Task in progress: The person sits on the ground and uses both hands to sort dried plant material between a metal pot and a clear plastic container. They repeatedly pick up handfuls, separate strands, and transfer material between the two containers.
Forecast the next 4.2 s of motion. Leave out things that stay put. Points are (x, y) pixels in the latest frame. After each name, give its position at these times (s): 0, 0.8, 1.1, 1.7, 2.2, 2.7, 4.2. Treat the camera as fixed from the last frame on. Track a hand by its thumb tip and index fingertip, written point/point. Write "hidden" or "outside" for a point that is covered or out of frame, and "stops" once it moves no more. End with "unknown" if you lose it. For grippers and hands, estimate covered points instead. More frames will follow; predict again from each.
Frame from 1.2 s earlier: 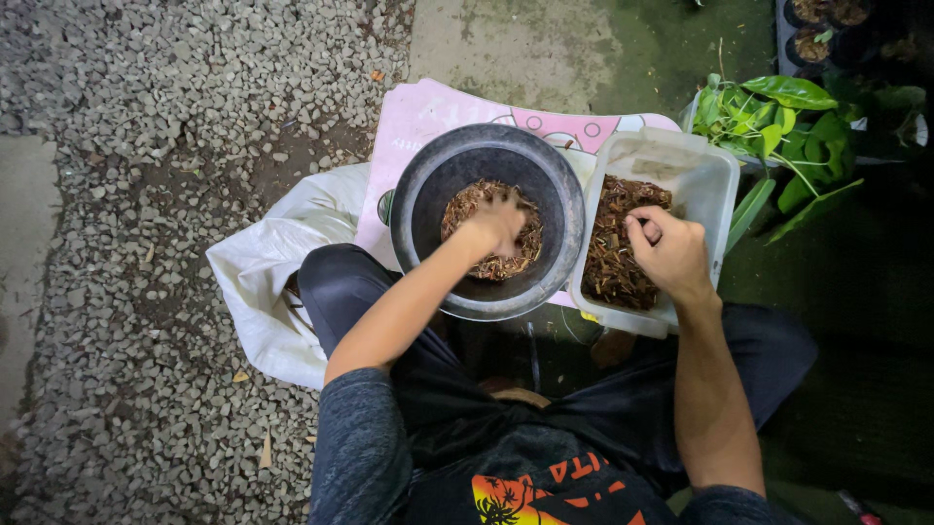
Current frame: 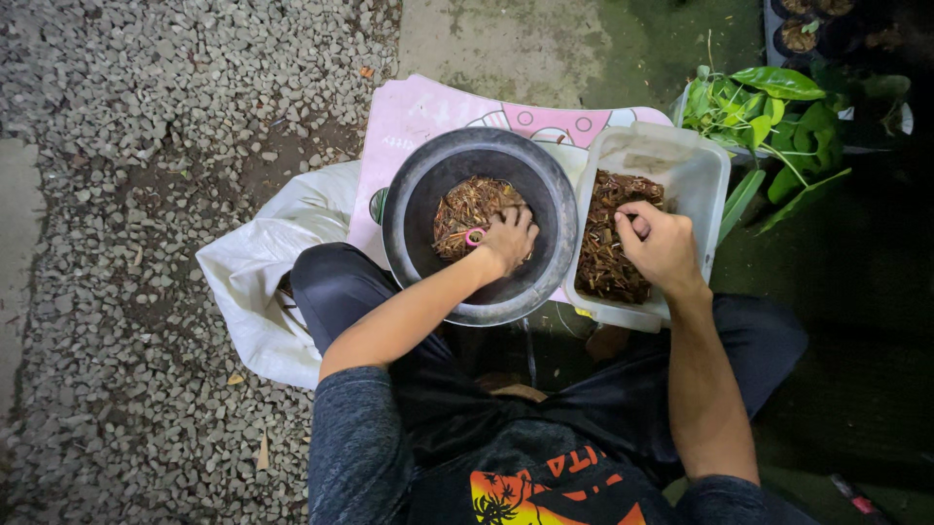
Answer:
chopped dried brown plant material: (482, 222) (484, 227) (487, 227) (487, 229) (486, 228) (498, 233) (486, 232)
pink-handled scissors: (476, 236) (484, 259) stops
left hand: (512, 259)/(529, 225) (513, 236)/(518, 227) (529, 219)/(522, 219) (494, 227)/(501, 214) (488, 217)/(491, 215) (486, 207)/(488, 206) (482, 205)/(484, 200)
right hand: (619, 216)/(623, 211) (619, 217)/(623, 212) (619, 217)/(623, 213) (617, 220)/(619, 215) (618, 224)/(620, 218) (624, 226)/(628, 220) (635, 230)/(641, 220)

